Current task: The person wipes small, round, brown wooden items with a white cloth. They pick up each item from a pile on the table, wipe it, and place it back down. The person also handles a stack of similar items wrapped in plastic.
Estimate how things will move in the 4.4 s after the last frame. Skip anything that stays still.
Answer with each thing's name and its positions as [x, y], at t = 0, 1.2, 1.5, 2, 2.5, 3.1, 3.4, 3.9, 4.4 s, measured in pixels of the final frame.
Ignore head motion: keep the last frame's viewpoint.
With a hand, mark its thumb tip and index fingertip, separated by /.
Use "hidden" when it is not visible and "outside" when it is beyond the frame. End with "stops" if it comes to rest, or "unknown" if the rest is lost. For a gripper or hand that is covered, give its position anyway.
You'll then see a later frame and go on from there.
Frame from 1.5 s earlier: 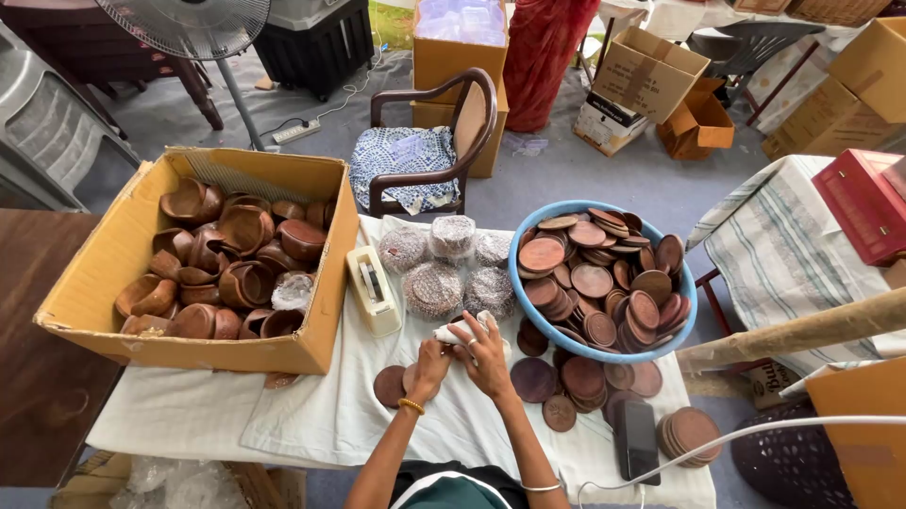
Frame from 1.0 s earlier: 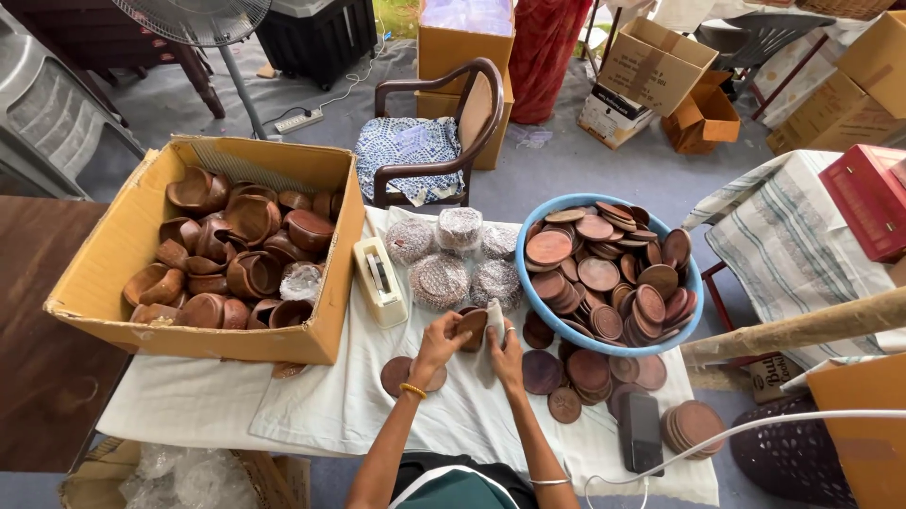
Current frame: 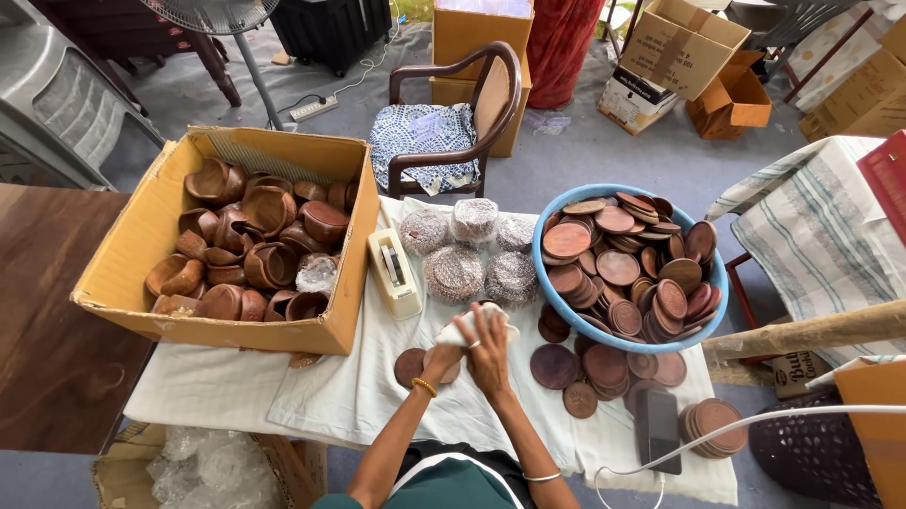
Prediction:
white cloth: [467, 327] [505, 314] [504, 317] [518, 313] [482, 311] [517, 310] [502, 305] [485, 298] [506, 302]
brown wooden coaster: hidden [484, 332] [483, 328] [489, 318] [476, 331] [489, 313] [481, 316] [473, 314] [484, 307]
left hand: [475, 341]/[476, 332] [488, 336]/[489, 326] [485, 329]/[484, 318] [489, 322]/[494, 312] [485, 337]/[488, 329] [492, 320]/[491, 307] [484, 318]/[482, 303] [474, 319]/[474, 309] [478, 308]/[478, 295]
right hand: [466, 339]/[458, 316] [506, 318]/[503, 317] [505, 320]/[505, 317] [516, 313]/[509, 301] [482, 317]/[492, 303] [514, 311]/[507, 310] [501, 308]/[507, 297] [486, 297]/[487, 282] [501, 303]/[516, 288]

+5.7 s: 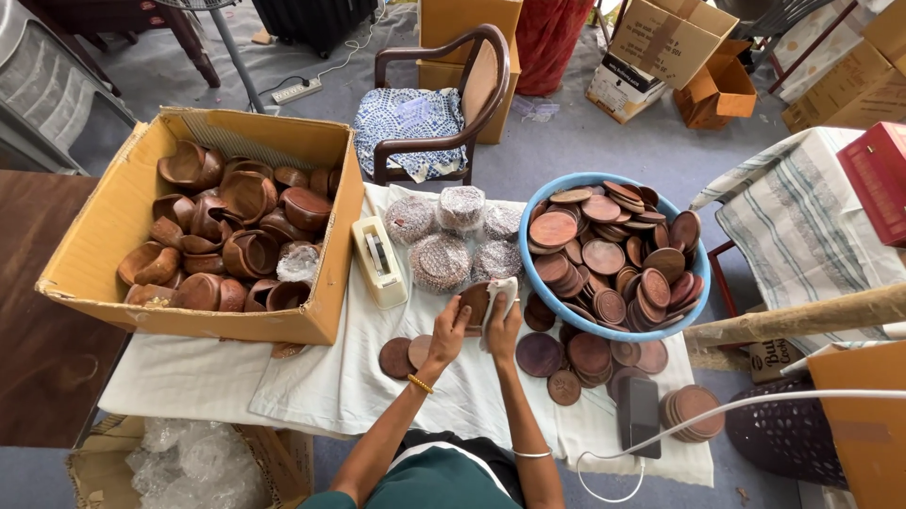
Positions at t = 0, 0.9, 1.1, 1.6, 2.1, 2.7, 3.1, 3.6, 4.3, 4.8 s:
white cloth: [501, 297] [472, 292] [468, 289] [471, 285] [471, 285] [461, 292] [462, 290] [463, 292] [479, 297] [479, 296]
brown wooden coaster: [474, 304] [454, 295] [457, 302] [460, 304] [460, 302] [460, 277] [462, 282] [465, 280] [456, 288] [456, 288]
left hand: [471, 306]/[476, 300] [441, 296]/[441, 282] [452, 297]/[455, 281] [453, 301]/[456, 288] [453, 299]/[458, 287] [439, 283]/[447, 273] [441, 292]/[445, 280] [444, 289]/[452, 281] [438, 288]/[441, 277] [436, 288]/[444, 280]
right hand: [501, 293]/[497, 286] [471, 310]/[472, 289] [468, 309]/[467, 285] [465, 304]/[468, 284] [467, 303]/[469, 282] [454, 314]/[449, 292] [455, 312]/[450, 289] [461, 316]/[452, 292] [481, 322]/[471, 295] [476, 321]/[471, 293]

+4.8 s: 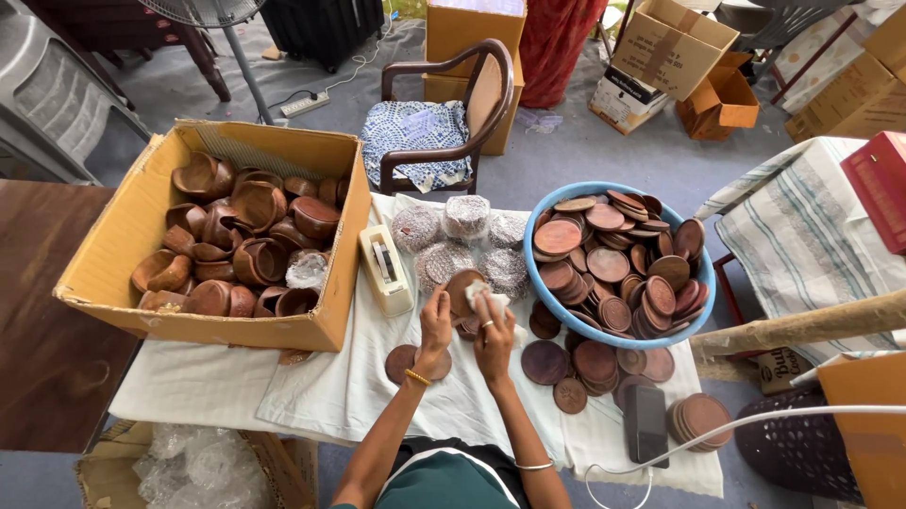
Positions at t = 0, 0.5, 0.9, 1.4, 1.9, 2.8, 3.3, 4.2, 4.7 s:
white cloth: [486, 298] [463, 303] [476, 291] [486, 292] [445, 309] [469, 287] [463, 292] [444, 313] [449, 304]
brown wooden coaster: [463, 291] [474, 294] [474, 316] [464, 295] [454, 292] [457, 311] [449, 319] stops
left hand: [443, 291]/[450, 283] [451, 308]/[458, 305] [469, 307]/[473, 304] [447, 297]/[451, 287] [434, 285]/[459, 277] [437, 293]/[471, 292] [437, 292]/[471, 292] [422, 288]/[449, 287] [420, 295]/[457, 299]
right hand: [482, 323]/[478, 296] [463, 322]/[458, 303] [491, 295]/[486, 289] [488, 301]/[490, 291] [447, 323]/[452, 306] [470, 302]/[476, 275] [454, 310]/[465, 283] [436, 338]/[442, 314] [446, 326]/[458, 301]

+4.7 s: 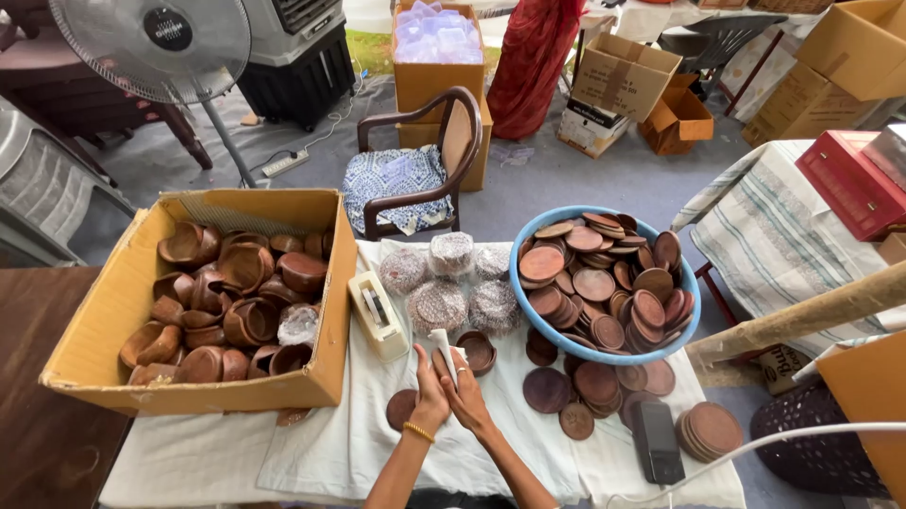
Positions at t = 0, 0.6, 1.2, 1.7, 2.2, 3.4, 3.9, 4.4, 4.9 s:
white cloth: [443, 352] [485, 386] [498, 364] [498, 359] [492, 351] [441, 360] [452, 348] [461, 337] [449, 343]
brown wooden coaster: [437, 370] [454, 384] [469, 363] [469, 363] [481, 350] stops
light brown wooden coaster: [433, 406] [433, 406] [433, 406] [433, 406] [433, 406] [454, 377] [457, 370] [462, 361] hidden
left hand: [413, 345]/[451, 344] [433, 397]/[415, 375] [441, 426]/[412, 392] [440, 424]/[413, 391] [442, 419]/[418, 388] [450, 362]/[465, 353] [441, 353]/[458, 346] [452, 353]/[464, 339] [450, 359]/[457, 350]
right hand: [442, 375]/[451, 347] [477, 379]/[483, 374] [494, 346]/[501, 351] [486, 353]/[506, 352] [489, 344]/[503, 339] [448, 372]/[444, 342] [446, 368]/[446, 340] [475, 348]/[478, 322] [460, 359]/[458, 332]

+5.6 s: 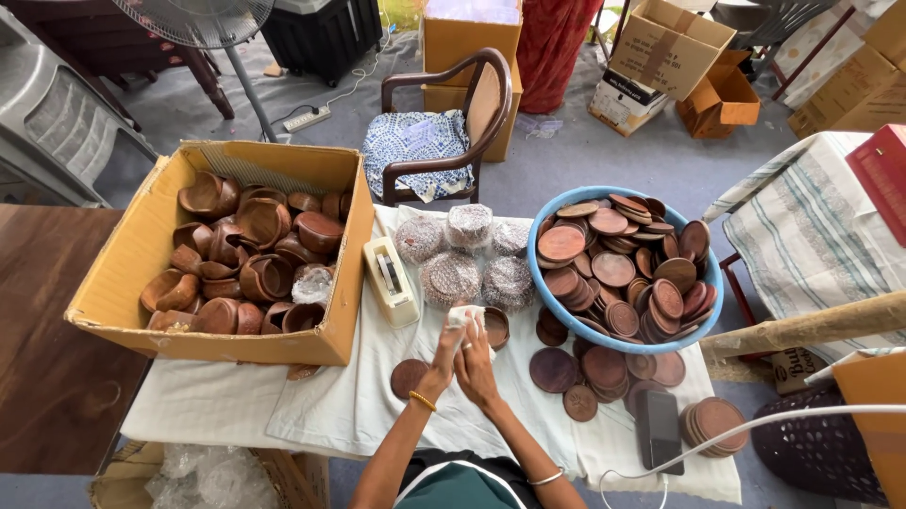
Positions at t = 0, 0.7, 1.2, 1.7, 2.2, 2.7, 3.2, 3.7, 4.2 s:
white cloth: [463, 320] [454, 325] [472, 329] [480, 346] [465, 325] [484, 276] [468, 278] stops
light brown wooden coaster: hidden hidden [463, 333] [472, 359] [467, 337] [462, 315] [457, 291] [453, 274] [455, 300]
left hand: [461, 326]/[464, 310] [473, 333]/[483, 329] [474, 333]/[470, 310] [472, 337]/[491, 341] [469, 337]/[476, 337] [469, 269]/[484, 276] [471, 285]/[466, 291] [441, 273]/[447, 280] [452, 288]/[454, 281]
right hand: [460, 344]/[465, 315] [464, 341]/[462, 312] [476, 333]/[485, 308] [496, 327]/[495, 338] [457, 335]/[456, 315] [497, 264]/[492, 275] [471, 278]/[472, 274] [476, 285]/[468, 279] [473, 279]/[469, 283]

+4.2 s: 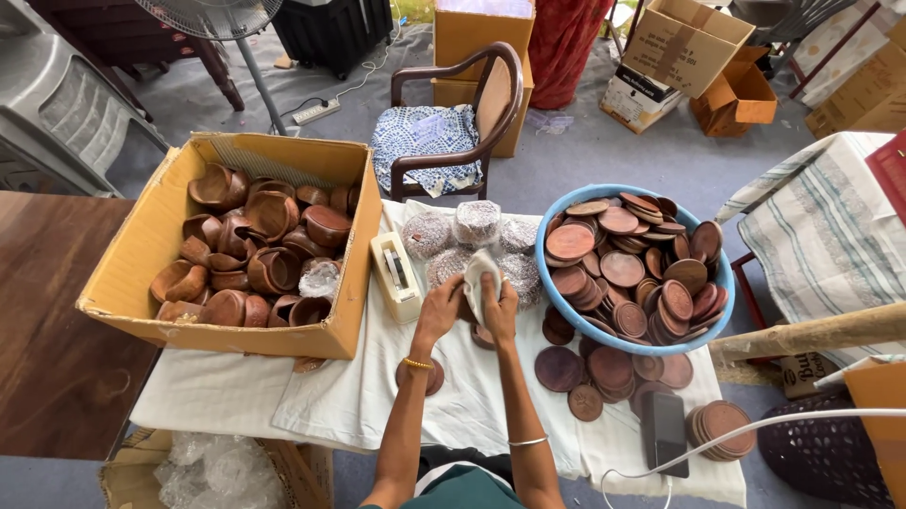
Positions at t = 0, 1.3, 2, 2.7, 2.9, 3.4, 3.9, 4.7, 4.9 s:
white cloth: [481, 277] [461, 275] [480, 280] [475, 275] [478, 279] [478, 273] [488, 269] [478, 269] [460, 281]
light brown wooden coaster: [466, 296] [443, 266] [462, 268] [454, 275] [458, 272] [458, 285] [467, 279] [457, 280] [454, 293]
left hand: [463, 283]/[465, 277] [434, 260]/[439, 267] [459, 268]/[455, 263] [451, 275]/[452, 267] [453, 272]/[449, 269] [462, 285]/[462, 276] [466, 279]/[465, 272] [462, 280]/[461, 272] [454, 294]/[454, 289]
right hand: [485, 276]/[480, 279] [465, 271]/[464, 261] [488, 271]/[481, 261] [478, 271]/[470, 272] [483, 270]/[474, 270] [478, 274]/[480, 265] [490, 267]/[488, 259] [479, 270]/[484, 258] [461, 280]/[464, 268]

